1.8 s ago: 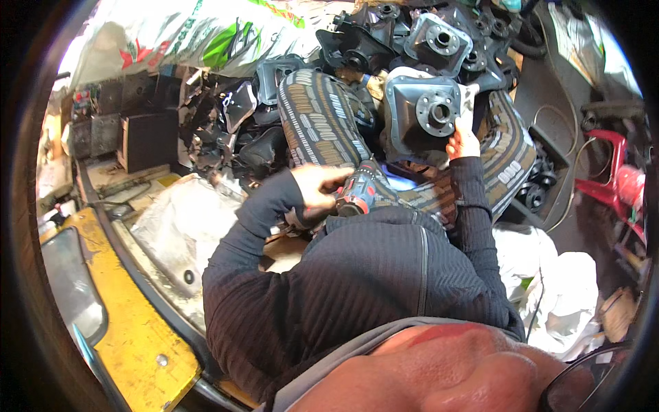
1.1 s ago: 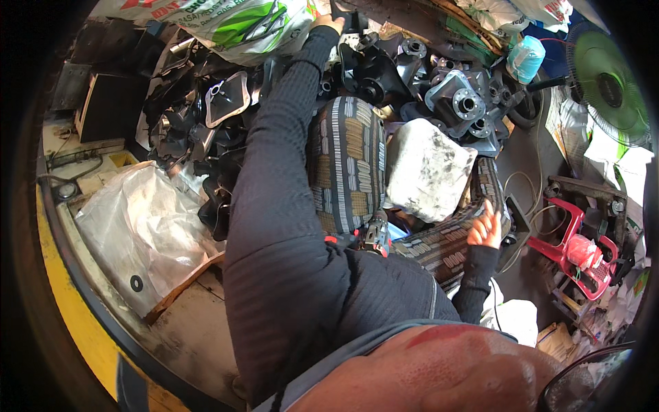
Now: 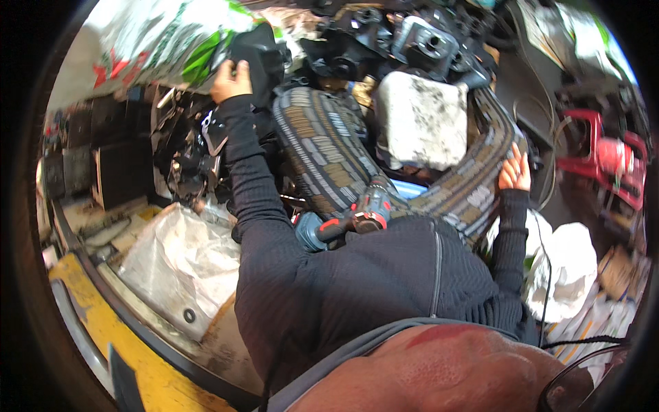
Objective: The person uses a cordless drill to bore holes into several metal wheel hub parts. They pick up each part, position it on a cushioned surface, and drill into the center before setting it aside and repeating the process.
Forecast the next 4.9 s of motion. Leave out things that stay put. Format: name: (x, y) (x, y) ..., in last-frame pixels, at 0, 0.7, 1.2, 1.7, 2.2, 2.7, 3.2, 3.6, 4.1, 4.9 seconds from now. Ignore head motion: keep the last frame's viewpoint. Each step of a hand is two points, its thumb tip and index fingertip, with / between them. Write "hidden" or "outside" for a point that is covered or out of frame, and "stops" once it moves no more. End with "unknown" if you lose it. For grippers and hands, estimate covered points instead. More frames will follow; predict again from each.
blue and red cordless drill: (369, 210) (369, 210) (369, 210) (364, 205) (350, 185) (397, 149) (424, 155) (422, 146) (414, 152) (422, 153)
square black horn housing: (257, 62) (423, 117) stops
round black flange with holes: hidden (534, 168) (524, 153) (431, 116) (432, 117) (439, 119) stops
handful of small silver screws: hidden hidden hidden hidden hidden (459, 143) (444, 150) (442, 151) (436, 160) (431, 159)
left hand: (245, 65)/(236, 66) (382, 100)/(378, 86) (379, 133)/(382, 120) (344, 219)/(343, 186) (339, 213)/(336, 185) (378, 177)/(376, 164) (409, 185)/(402, 159) (400, 174)/(390, 156) (401, 180)/(392, 156) (403, 175)/(406, 148)
right hand: (526, 156)/(513, 143) (531, 174)/(527, 170) (518, 149)/(522, 154) (431, 125)/(434, 122) (440, 127)/(435, 120) (472, 119)/(446, 113) (456, 125)/(431, 117) (453, 126)/(428, 119) (440, 136)/(428, 127) (434, 131)/(423, 126)

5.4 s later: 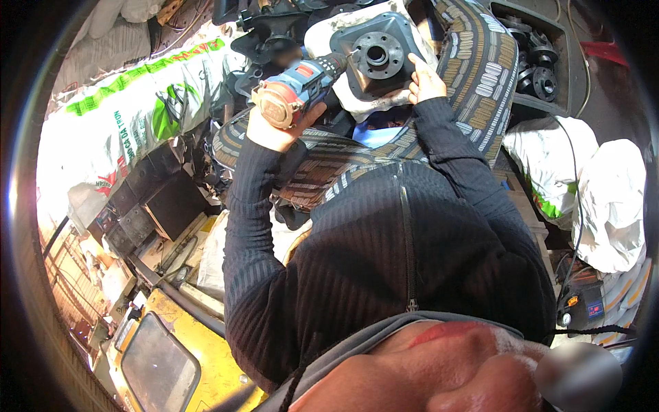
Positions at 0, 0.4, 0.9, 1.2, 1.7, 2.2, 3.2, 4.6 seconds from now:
blue and red cordless drill: (295, 90) (307, 70) (301, 56) (303, 52) (304, 50) (315, 54) (336, 118) (319, 106)
left hand: (319, 111)/(308, 83) (315, 91)/(307, 67) (317, 80)/(316, 51) (318, 79)/(316, 44) (312, 74)/(309, 48) (316, 74)/(311, 55) (360, 151)/(351, 112) (341, 138)/(333, 105)
right hand: (418, 62)/(408, 56) (395, 56)/(396, 55) (389, 52)/(390, 53) (389, 52)/(389, 54) (393, 55)/(396, 59) (394, 58)/(397, 62) (417, 62)/(381, 71) (401, 70)/(388, 74)

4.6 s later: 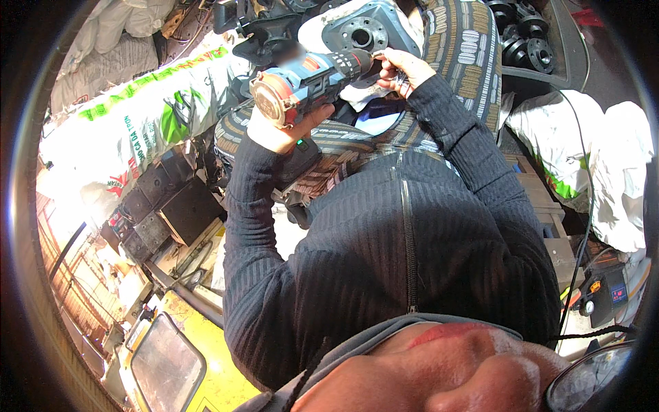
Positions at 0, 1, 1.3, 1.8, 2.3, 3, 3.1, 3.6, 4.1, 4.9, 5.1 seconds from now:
blue and red cordless drill: (305, 87) (312, 100) (313, 111) (320, 120) (312, 108) (341, 43) (334, 37) (320, 68) (312, 100) (322, 103) (327, 100)
handful of small silver screws: (399, 79) (393, 84) (386, 87) (379, 95) (371, 92) hidden hidden hidden (400, 70) (396, 75) (396, 75)
left hand: (328, 115)/(318, 85) (331, 125)/(324, 96) (333, 128)/(328, 102) (331, 140)/(320, 101) (326, 126)/(309, 96) (327, 62)/(327, 48) (325, 59)/(327, 42) (324, 86)/(313, 69) (334, 127)/(326, 98) (342, 132)/(328, 96) (344, 128)/(332, 90)
right hand: (388, 52)/(377, 57) (387, 53)/(377, 58) (376, 55)/(369, 61) (369, 63)/(359, 66) (362, 63)/(351, 66) (380, 47)/(382, 46) (380, 47)/(383, 46) (379, 50)/(382, 49) (406, 44)/(386, 42) (394, 48)/(381, 41) (396, 47)/(380, 41)

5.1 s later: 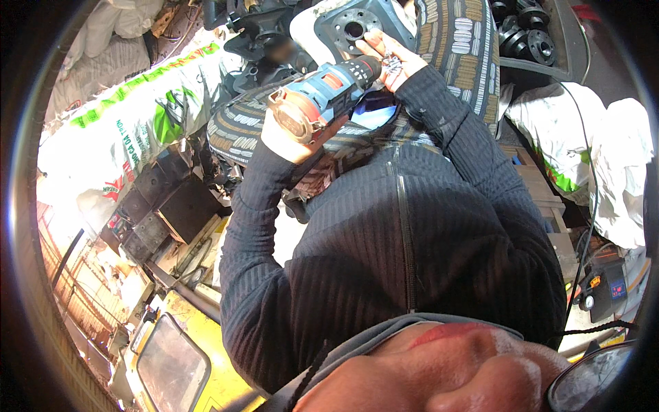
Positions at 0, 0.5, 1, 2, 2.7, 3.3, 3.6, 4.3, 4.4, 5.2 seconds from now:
blue and red cordless drill: (320, 96) (322, 91) (320, 49) (340, 34) (306, 109) (304, 108) (302, 111) (281, 75) (280, 61) (291, 28)
left hand: (339, 125)/(325, 85) (340, 114)/(324, 80) (333, 77)/(320, 55) (340, 71)/(328, 50) (336, 131)/(328, 106) (329, 135)/(322, 109) (320, 138)/(313, 110) (305, 106)/(297, 85) (307, 90)/(297, 67) (313, 60)/(303, 42)
right hand: (391, 39)/(375, 33) (385, 42)/(369, 40) (381, 53)/(372, 55) (372, 48)/(372, 57) (389, 40)/(357, 56) (375, 44)/(354, 64) (362, 58)/(359, 76) (380, 47)/(365, 47) (384, 45)/(369, 48) (391, 35)/(382, 36)

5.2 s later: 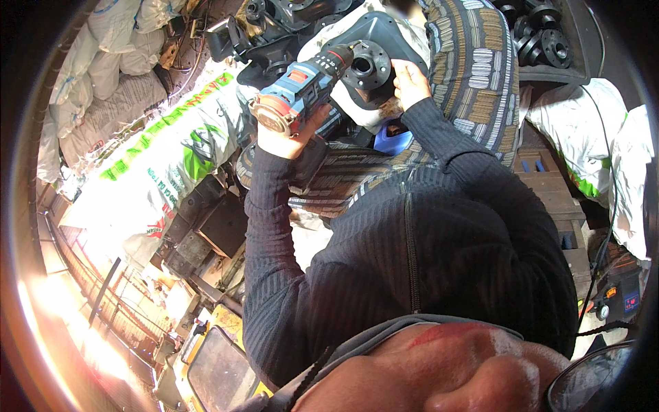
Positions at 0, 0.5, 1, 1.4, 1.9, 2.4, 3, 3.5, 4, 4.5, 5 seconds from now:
blue and red cordless drill: (295, 93) (299, 116) (311, 141) (307, 89) (316, 76) (319, 76) (346, 186) (342, 205) (342, 205) (352, 197) (357, 194)
square black horn housing: (375, 57) (371, 52) (371, 52) (374, 53) (371, 58) (371, 57) (373, 52) (272, 48) (230, 71) (232, 64) (233, 58)
round black flange with holes: (364, 65) (361, 61) (361, 61) (365, 63) (360, 72) (361, 75) (364, 56) (259, 67) hidden hidden hidden
square black horn housing: hidden hidden hidden hidden hidden hidden hidden (231, 185) (255, 130) (270, 102) (276, 89)
left hand: (325, 114)/(312, 94) (329, 139)/(318, 122) (334, 148)/(322, 124) (327, 114)/(311, 87) (320, 101)/(309, 80) (323, 102)/(313, 62) (354, 197)/(333, 160) (250, 144)/(250, 118) (217, 90)/(222, 87) (285, 108)/(281, 117) (282, 93)/(284, 100)
right hand: (400, 61)/(391, 61) (384, 52)/(366, 61) (379, 60)/(361, 67) (399, 57)/(393, 60) (375, 73)/(378, 73) (377, 75)/(381, 75) (382, 54)/(383, 54) (304, 31)/(299, 41) (387, 94)/(377, 107) (337, 173)/(347, 177) (334, 186)/(343, 185)

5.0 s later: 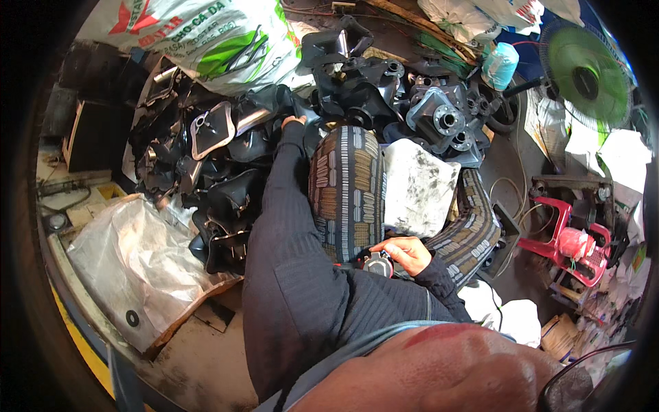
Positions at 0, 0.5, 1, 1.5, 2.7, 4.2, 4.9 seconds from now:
blue and red cordless drill: (377, 265) (348, 272) (349, 248) (349, 248) (349, 239) (401, 233) (397, 228)
square black horn housing: (299, 107) (377, 74) (407, 175) (415, 185) (441, 201) stops
round black flange with holes: hidden hidden (500, 244) (492, 235) (420, 182) (447, 202) (447, 202)
left hand: (304, 117)/(292, 120) (358, 84)/(324, 101) (385, 167)/(374, 154) (380, 182)/(378, 165) (351, 263)/(351, 239) (409, 270)/(406, 249) (403, 262)/(405, 249)
right hand: (386, 247)/(375, 250) (373, 265)/(361, 260) (495, 245)/(494, 239) (495, 237)/(497, 235) (433, 184)/(432, 188) (449, 215)/(444, 206) (441, 220)/(432, 219)

